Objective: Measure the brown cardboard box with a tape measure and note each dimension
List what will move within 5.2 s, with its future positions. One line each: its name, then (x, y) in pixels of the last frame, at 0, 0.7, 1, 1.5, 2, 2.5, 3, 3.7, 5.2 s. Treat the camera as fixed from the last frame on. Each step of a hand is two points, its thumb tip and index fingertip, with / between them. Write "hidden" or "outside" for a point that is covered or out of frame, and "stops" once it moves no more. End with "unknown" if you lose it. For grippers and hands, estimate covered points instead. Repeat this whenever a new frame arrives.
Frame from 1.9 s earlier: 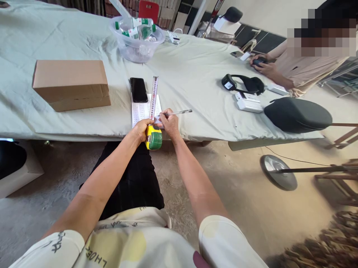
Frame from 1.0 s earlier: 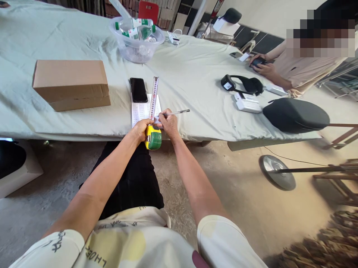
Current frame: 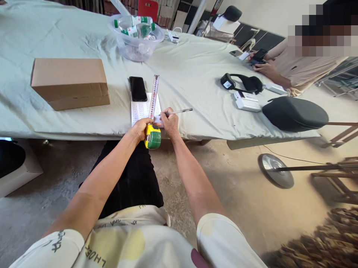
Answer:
clear ballpoint pen: (176, 112) (175, 112) (177, 112) (176, 112) (178, 112) (177, 112) (185, 114) (167, 117) (168, 111)
right hand: (162, 113)/(162, 115) (162, 113)/(162, 115) (162, 113)/(163, 115) (162, 113)/(163, 115) (164, 113)/(164, 115) (164, 113)/(164, 115) (169, 112)/(169, 114) (166, 112)/(162, 106) (173, 110)/(168, 101)

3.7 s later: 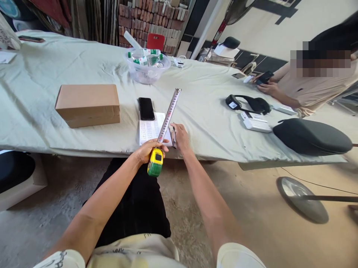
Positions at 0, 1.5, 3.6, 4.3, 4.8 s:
yellow and green tape measure: (157, 158) (156, 154) (143, 121) (142, 123) (141, 125)
left hand: (163, 145)/(167, 142) (162, 141)/(163, 137) (150, 118)/(154, 118) (151, 115)/(153, 115) (151, 115)/(155, 114)
right hand: (173, 131)/(169, 125) (180, 129)/(175, 120) unknown

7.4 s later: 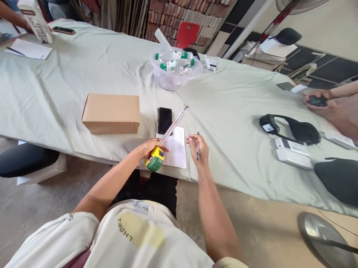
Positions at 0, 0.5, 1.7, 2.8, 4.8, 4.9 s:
yellow and green tape measure: (156, 156) (142, 160) (99, 146) (153, 170) (115, 179) (116, 180)
clear ballpoint pen: (198, 146) (191, 152) (153, 145) (193, 146) (183, 148) (183, 148)
brown cardboard box: (111, 113) (111, 113) (128, 119) (132, 116) hidden (126, 119)
left hand: (165, 147)/(166, 144) (151, 146)/(153, 144) (96, 133)/(98, 126) (161, 156)/(164, 153) (120, 160)/(124, 157) (122, 161)/(125, 158)
right hand: (189, 137)/(189, 138) (184, 144)/(183, 143) (146, 138)/(150, 123) (185, 141)/(183, 134) unknown

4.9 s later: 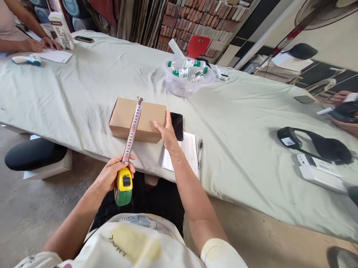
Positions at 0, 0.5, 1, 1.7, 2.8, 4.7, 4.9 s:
yellow and green tape measure: (124, 182) (133, 185) (133, 181) (128, 180) (128, 186) (102, 173) (98, 165)
left hand: (131, 162)/(135, 159) (140, 164)/(143, 161) (140, 162)/(143, 159) (137, 162)/(140, 159) (137, 166)/(139, 164) (119, 161)/(119, 165) unknown
right hand: (153, 119)/(167, 109) (150, 136)/(171, 120) (152, 133)/(171, 117) (154, 130)/(170, 115) (158, 121)/(164, 113) unknown

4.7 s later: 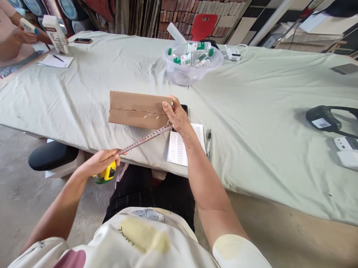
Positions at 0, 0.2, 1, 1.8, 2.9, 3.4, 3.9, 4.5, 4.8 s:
yellow and green tape measure: (106, 170) (102, 163) (86, 136) (86, 122) (84, 121) (94, 138) (106, 160) (187, 177) (184, 177)
clear ballpoint pen: (209, 144) (209, 144) (209, 144) (209, 144) (209, 144) (214, 146) (217, 147) (238, 157) (248, 159)
brown cardboard box: hidden (140, 111) (142, 118) (141, 118) (138, 117) (140, 109) stops

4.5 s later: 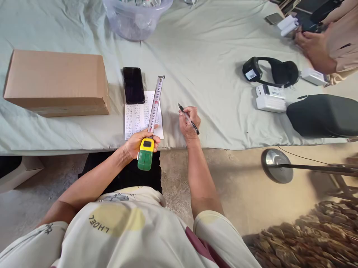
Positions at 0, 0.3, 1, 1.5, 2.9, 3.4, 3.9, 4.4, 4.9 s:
clear ballpoint pen: (189, 119) (196, 119) (181, 128) (179, 128) (182, 129) stops
right hand: (181, 114)/(181, 112) (186, 111)/(188, 109) (162, 124)/(163, 127) (161, 123)/(162, 126) (164, 123)/(165, 127) stops

